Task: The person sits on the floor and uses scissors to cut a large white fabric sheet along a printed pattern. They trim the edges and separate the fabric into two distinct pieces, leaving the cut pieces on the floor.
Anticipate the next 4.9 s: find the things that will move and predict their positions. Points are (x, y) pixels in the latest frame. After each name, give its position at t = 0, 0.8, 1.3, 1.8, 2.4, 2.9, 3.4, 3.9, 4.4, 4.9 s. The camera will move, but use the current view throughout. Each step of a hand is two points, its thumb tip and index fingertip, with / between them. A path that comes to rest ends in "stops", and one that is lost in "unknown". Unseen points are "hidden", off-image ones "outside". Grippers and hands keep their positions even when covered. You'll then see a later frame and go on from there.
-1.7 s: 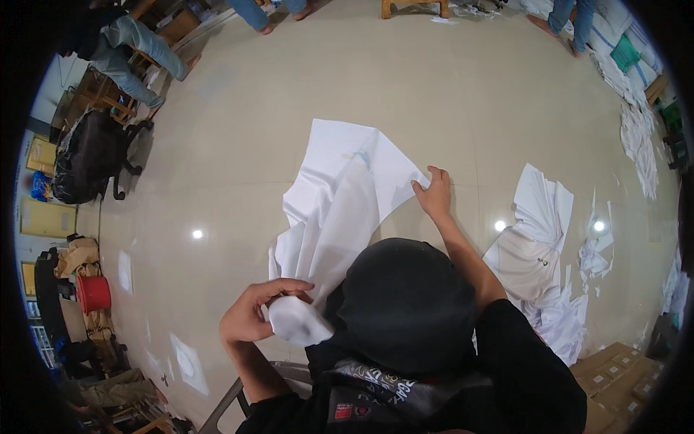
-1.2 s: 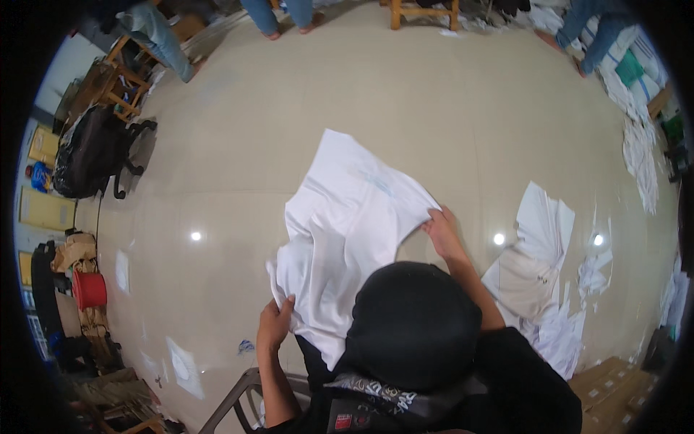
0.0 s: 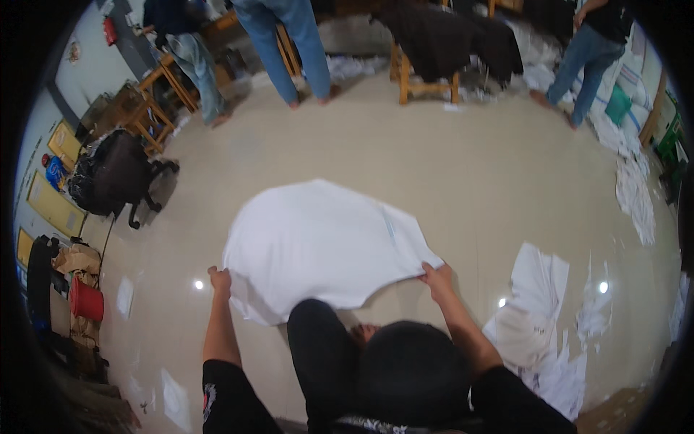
large white fabric sheet with blue print: (320, 247) (322, 265) (312, 262) (307, 266) (312, 258) (315, 260) (315, 266) (315, 263) (313, 268) (314, 269)
left hand: (228, 269)/(216, 267) (274, 321)/(253, 312) (277, 326)/(258, 318) (277, 328)/(259, 318) (278, 327)/(259, 318) (277, 328)/(258, 320) (279, 343)/(258, 338) (295, 284)/(293, 277) (399, 302)/(397, 297) (399, 304)/(399, 301)
right hand: (423, 262)/(427, 255) (408, 256)/(417, 245) (377, 230)/(379, 225) (358, 241)/(357, 235) (381, 195)/(383, 187) (398, 275)/(400, 257) (409, 299)/(417, 278) (455, 350)/(463, 346) (459, 382)/(470, 374) (468, 389)/(474, 384)

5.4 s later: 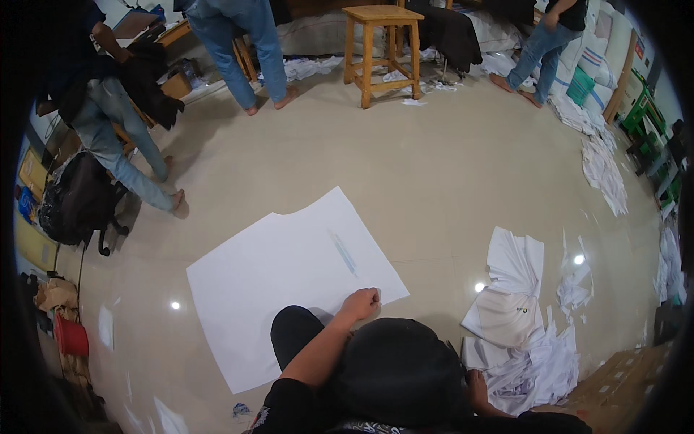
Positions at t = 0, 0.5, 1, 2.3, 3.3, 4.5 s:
black scissors: (464, 367) (461, 360) (444, 332) (412, 320) stops
right hand: (460, 384)/(467, 377) (464, 387)/(466, 386) (438, 353)/(446, 358) (408, 333)/(412, 343) (408, 336)/(415, 344) (411, 333)/(416, 339)

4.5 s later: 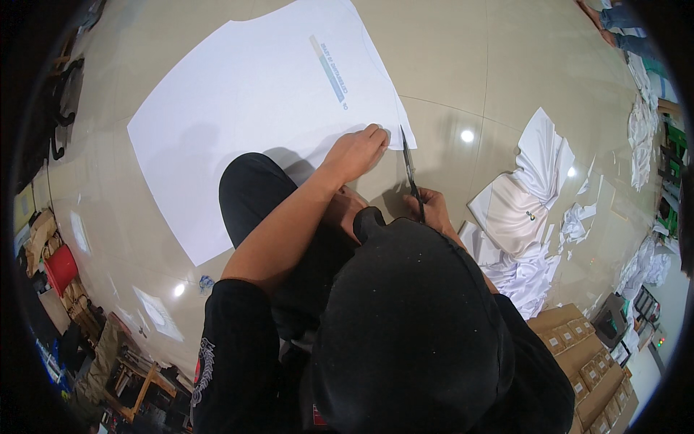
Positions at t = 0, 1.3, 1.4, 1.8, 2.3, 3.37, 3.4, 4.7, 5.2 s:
black scissors: (411, 174) (410, 165) (409, 165) (410, 168) (410, 158) (409, 151) stops
right hand: (405, 196)/(410, 205) (402, 187)/(405, 196) (402, 187)/(406, 197) (403, 190)/(408, 199) (402, 179)/(406, 188) (400, 170)/(406, 179) stops

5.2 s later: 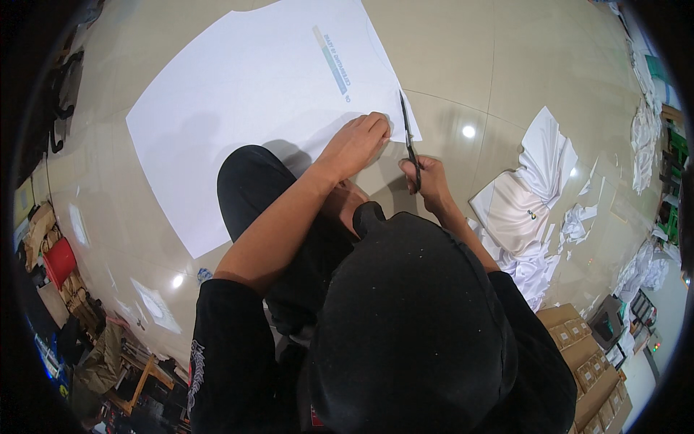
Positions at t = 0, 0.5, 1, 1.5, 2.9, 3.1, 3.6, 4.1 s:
black scissors: (410, 142) (409, 131) (408, 132) (408, 128) stops
right hand: (401, 163)/(406, 172) (401, 152)/(407, 162) (400, 155)/(406, 163) (400, 147)/(407, 158) (399, 141)/(406, 152) stops

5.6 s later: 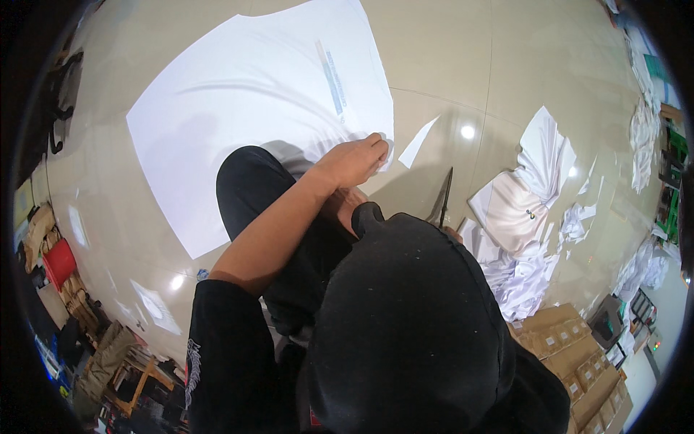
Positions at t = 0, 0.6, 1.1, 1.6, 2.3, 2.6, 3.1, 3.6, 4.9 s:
black scissors: (444, 208) (445, 128) (440, 126) (434, 124) (433, 127) (431, 130) (430, 133) (432, 133) (424, 133)
left hand: (380, 164)/(379, 156) (391, 127)/(383, 112) stops
right hand: (431, 223)/(434, 232) (448, 152)/(462, 160) (452, 144)/(464, 146) (444, 141)/(456, 142) (441, 146)/(452, 148) (438, 148)/(447, 153) (434, 151)/(443, 156) (434, 150)/(442, 155) (426, 151)/(434, 155)

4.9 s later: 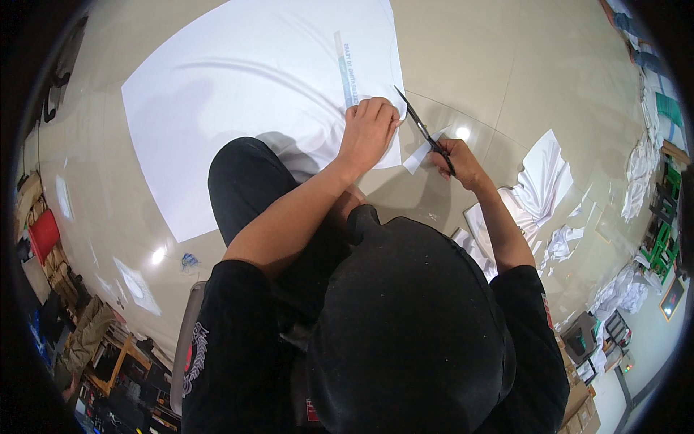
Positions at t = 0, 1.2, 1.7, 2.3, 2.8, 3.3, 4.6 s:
black scissors: (430, 139) (423, 140) (418, 136) (416, 137) (413, 126) (411, 128) (407, 123)
right hand: (431, 157)/(437, 163) (418, 159)/(426, 168) (413, 152)/(419, 161) (410, 154)/(417, 165) (408, 145)/(414, 154) (406, 148)/(411, 155) (401, 143)/(407, 152)

